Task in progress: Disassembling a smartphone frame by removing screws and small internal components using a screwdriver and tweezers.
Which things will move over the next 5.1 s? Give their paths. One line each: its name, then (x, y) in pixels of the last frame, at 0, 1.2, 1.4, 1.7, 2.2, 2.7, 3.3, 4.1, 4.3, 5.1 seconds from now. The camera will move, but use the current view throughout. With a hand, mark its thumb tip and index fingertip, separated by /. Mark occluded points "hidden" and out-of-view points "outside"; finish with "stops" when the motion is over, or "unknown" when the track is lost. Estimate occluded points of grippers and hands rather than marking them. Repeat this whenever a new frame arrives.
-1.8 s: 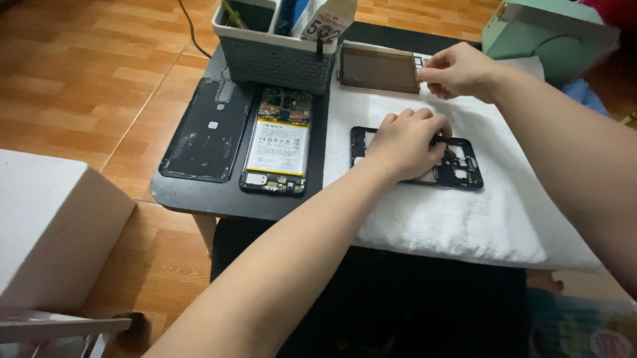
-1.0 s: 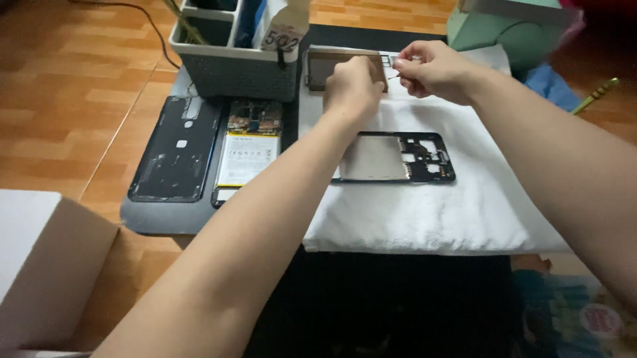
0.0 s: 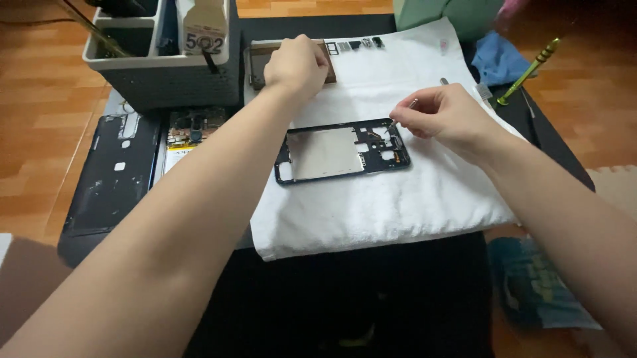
thin metal pin tool: (404, 111) (403, 112) (405, 113) (403, 114) (405, 115) (413, 130) (412, 129) (409, 120) (414, 120) (415, 130)
left hand: (313, 68)/(326, 72) (361, 121)/(364, 114) (361, 121)/(363, 115) (361, 121)/(362, 115) (362, 120)/(363, 115) stops
right hand: (391, 114)/(394, 125) (384, 109)/(409, 136) (388, 109)/(406, 141) (385, 114)/(414, 144) (389, 113)/(416, 145) (396, 120)/(444, 138) (397, 118)/(432, 146) (392, 122)/(429, 147) (402, 124)/(424, 155) (399, 122)/(423, 159)

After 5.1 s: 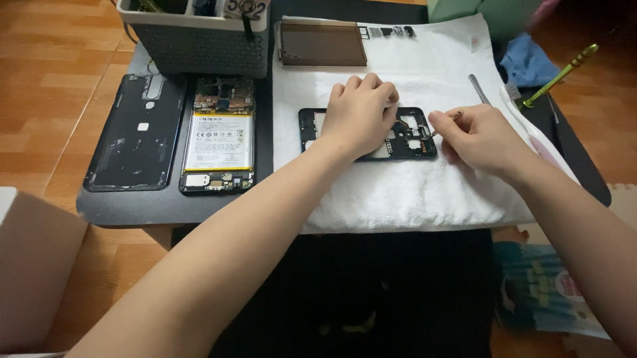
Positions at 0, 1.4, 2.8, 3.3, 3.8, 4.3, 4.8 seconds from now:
thin metal pin tool: (447, 123) (438, 120) (432, 132) (434, 132) (432, 134) (427, 138) (426, 138)
left hand: (390, 104)/(391, 104) (412, 120)/(400, 107) (411, 120)/(401, 105) (413, 120)/(402, 103) (412, 119)/(402, 103) (415, 119)/(403, 104) (409, 122)/(402, 103)
right hand: (431, 114)/(451, 153) (428, 122)/(463, 138) (439, 131)/(441, 131) (435, 124)/(428, 119) (433, 128)/(430, 132) (431, 140)/(433, 142) (429, 141)/(432, 138)

